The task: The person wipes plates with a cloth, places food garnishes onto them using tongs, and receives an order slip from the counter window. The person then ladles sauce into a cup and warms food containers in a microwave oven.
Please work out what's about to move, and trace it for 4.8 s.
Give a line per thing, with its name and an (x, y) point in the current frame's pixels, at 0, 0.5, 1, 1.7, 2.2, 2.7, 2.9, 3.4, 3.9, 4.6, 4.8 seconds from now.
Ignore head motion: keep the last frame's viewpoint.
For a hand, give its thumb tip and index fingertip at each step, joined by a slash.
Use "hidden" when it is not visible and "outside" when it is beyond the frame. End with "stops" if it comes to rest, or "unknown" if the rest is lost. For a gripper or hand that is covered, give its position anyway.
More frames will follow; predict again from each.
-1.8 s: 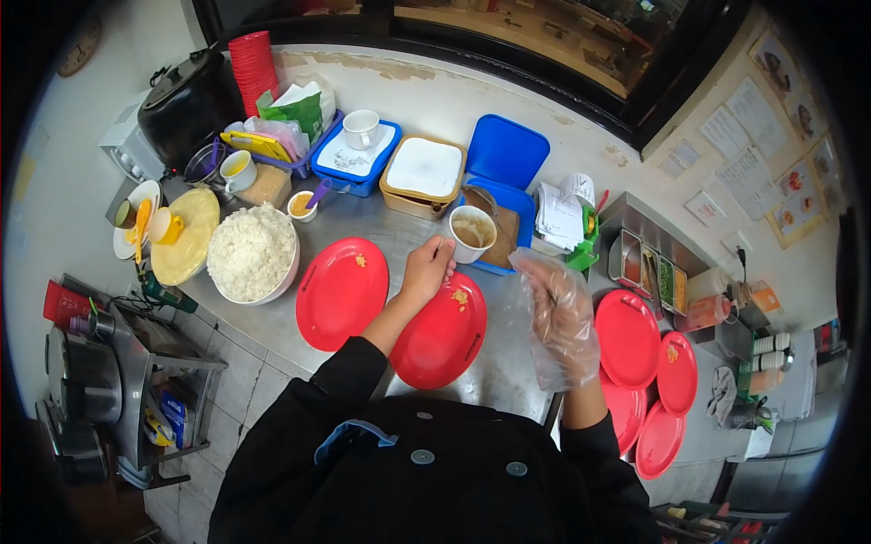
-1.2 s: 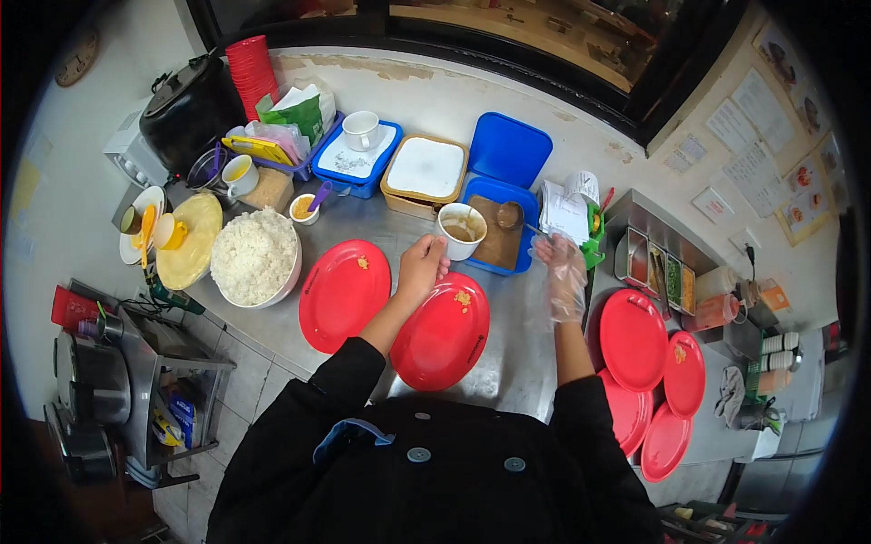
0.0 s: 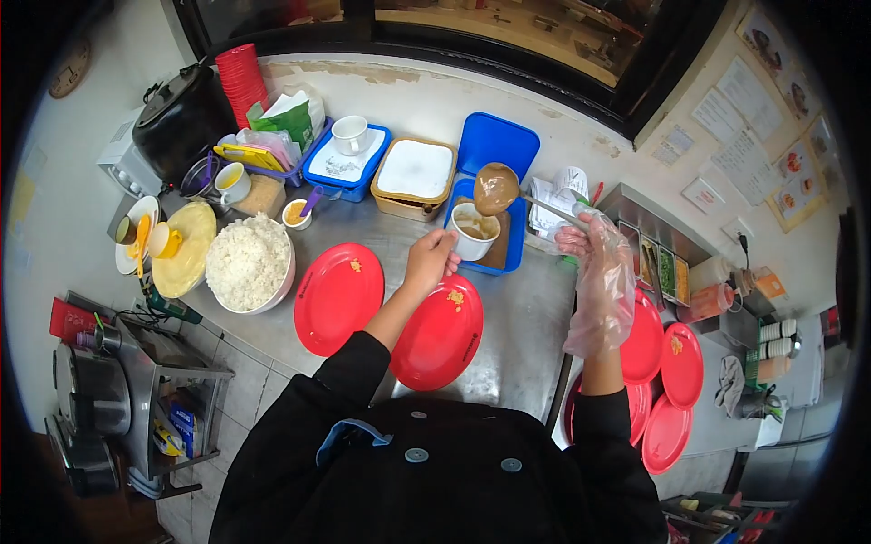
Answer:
white sauce mug: (474, 231) (472, 222) (435, 225) (422, 228) (458, 230) (467, 226) (464, 228) (428, 228) (416, 226) (415, 242) (410, 248)
metal ladle: (497, 189) (476, 211) (485, 248) (459, 251) (489, 191) (471, 218) (471, 211) (485, 218) (459, 240) (459, 206) (424, 218)
left hand: (454, 231)/(456, 247) (452, 229)/(456, 242) (417, 235)/(422, 245) (404, 237)/(410, 248) (435, 237)/(441, 252) (445, 235)/(452, 248) (442, 234)/(449, 248) (410, 239)/(416, 251) (397, 238)/(405, 250) (398, 252)/(404, 260) (394, 254)/(398, 264)
right hand: (595, 222)/(582, 217) (556, 254)/(544, 246) (524, 245)/(517, 247) (532, 259)/(521, 260) (593, 213)/(580, 212) (547, 267)/(537, 257) (559, 252)/(547, 244) (525, 221)/(519, 221) (536, 238)/(517, 238) (548, 224)/(535, 224) (500, 235)/(490, 230)

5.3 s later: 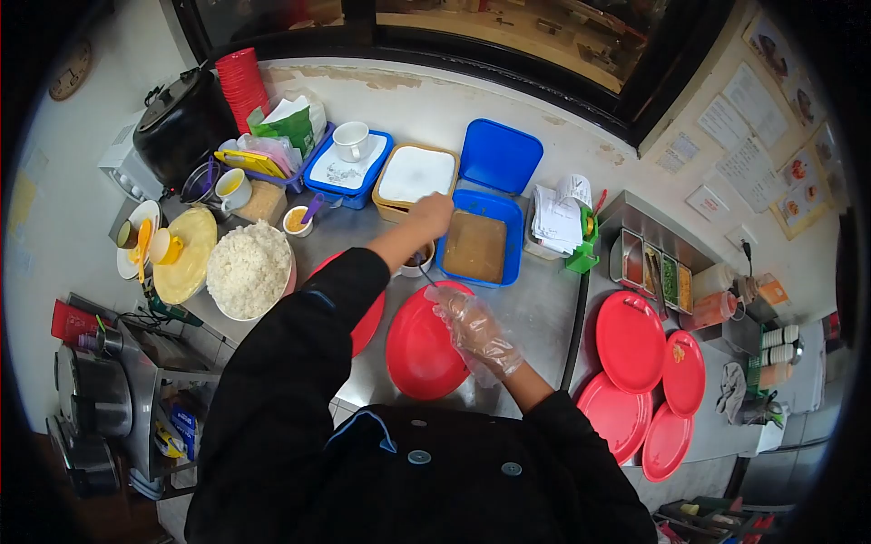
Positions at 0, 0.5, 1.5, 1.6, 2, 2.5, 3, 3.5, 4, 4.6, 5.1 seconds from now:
metal ladle: (416, 258) (434, 280) (405, 255) (400, 254) (437, 206) (400, 233) (401, 252) (401, 235) (404, 245) (408, 254) (412, 252)
blue plastic sauce tub: (479, 239) (502, 233) (399, 185) (386, 199) (371, 228) (372, 221) (385, 211) (388, 212) (395, 209) (397, 192) (377, 178)
left hand: (440, 220)/(439, 217) (471, 201)/(471, 195) (363, 140)/(372, 125) (356, 147)/(365, 131) (350, 171)/(364, 148) (346, 176)/(359, 151) (348, 172)/(360, 145) (349, 173)/(367, 146) (356, 176)/(374, 150) (341, 165)/(356, 142) (319, 153)/(322, 138)
right hand: (444, 307)/(432, 293) (449, 306)/(434, 296) (445, 325)/(432, 299) (444, 327)/(435, 298) (474, 283)/(465, 250) (444, 291)/(438, 268) (462, 289)/(448, 276) (440, 285)/(434, 263) (454, 303)/(433, 285) (464, 307)/(454, 289) (468, 289)/(462, 283)

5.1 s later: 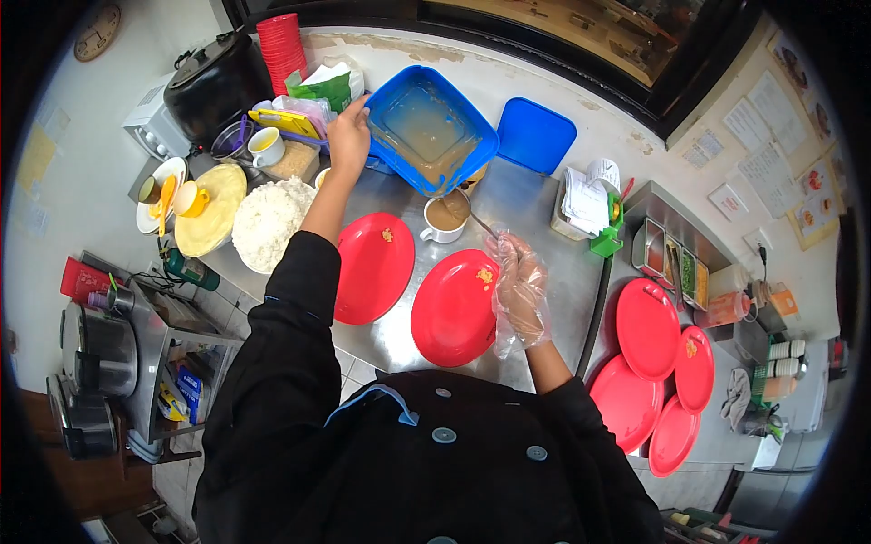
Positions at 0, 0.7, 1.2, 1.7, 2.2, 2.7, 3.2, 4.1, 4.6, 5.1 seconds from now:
metal ladle: (456, 205) (461, 206) (463, 201) (468, 201) (469, 195) (525, 210) (499, 209) hidden hidden hidden
blue plastic sauce tub: (429, 131) (449, 113) (523, 176) (520, 190) stops
stainless steel fridge door: hidden hidden hidden hidden hidden hidden hidden (216, 333) (200, 333) (154, 382)
small white food container: hidden hidden hidden hidden hidden hidden hidden (344, 291) (317, 324) (169, 408)
round plastic container lid: hidden hidden hidden hidden hidden hidden hidden (342, 289) (315, 322) (168, 406)
left hand: (366, 109)/(369, 96) (388, 111)/(389, 101) (514, 132)/(521, 127) (513, 152)/(521, 146) (443, 118)/(448, 106) (297, 316)/(294, 305) (315, 401)/(313, 387) (219, 389)/(206, 383) (215, 386)/(204, 380) (184, 414)/(164, 399)
right hand: (505, 249)/(499, 243) (502, 267)/(496, 249) (486, 284)/(486, 254) (489, 281)/(488, 249) (527, 257)/(514, 251) (565, 234)/(555, 230) (370, 387)/(367, 369) (336, 303)/(348, 296) (316, 330)/(317, 312) (169, 424)/(156, 401)

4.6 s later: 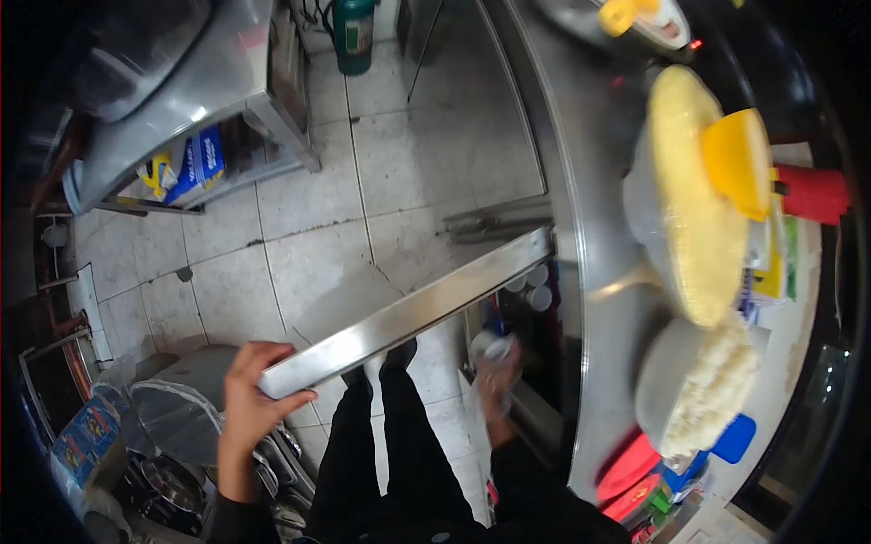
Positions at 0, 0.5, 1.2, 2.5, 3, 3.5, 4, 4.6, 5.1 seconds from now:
stainless steel fridge door: (406, 316) outside hidden hidden hidden hidden hidden hidden hidden
small white food container: (493, 351) outside (136, 451) hidden hidden hidden hidden hidden hidden
round plastic container lid: (493, 345) outside (83, 385) hidden hidden hidden hidden hidden hidden
left hand: (315, 396)/(287, 353) (271, 540)/(203, 493) (138, 448)/(132, 447) outside outside unknown
right hand: (482, 353)/(508, 340) outside/(195, 533) (85, 388)/(84, 372) unknown

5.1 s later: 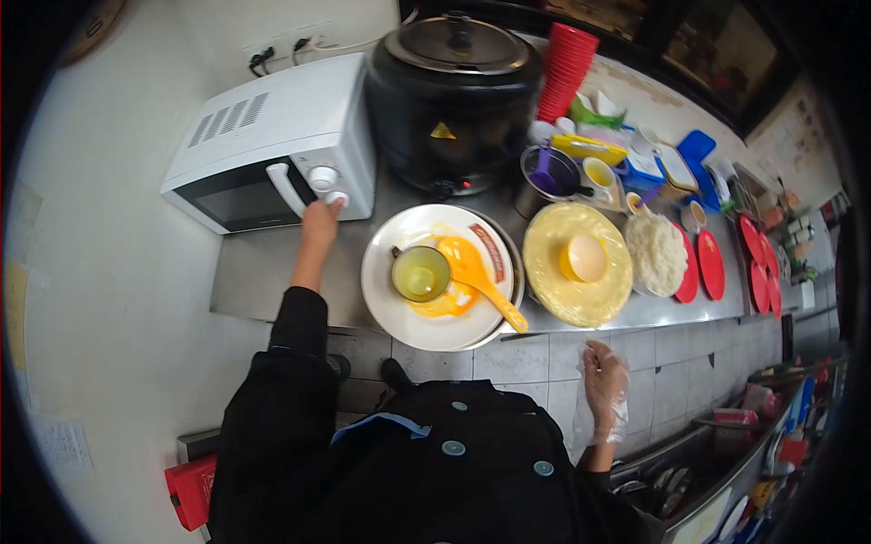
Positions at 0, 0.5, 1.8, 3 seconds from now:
yellow plastic cup: (582, 258) (582, 258) (561, 264) (323, 484)
left hand: (342, 198)/(328, 213) (334, 233)/(328, 229) (450, 283)/(411, 243) (543, 281)/(524, 264)
right hand: (590, 354)/(591, 345) (635, 318)/(627, 310) (590, 272)/(587, 261) (635, 299)/(621, 290)

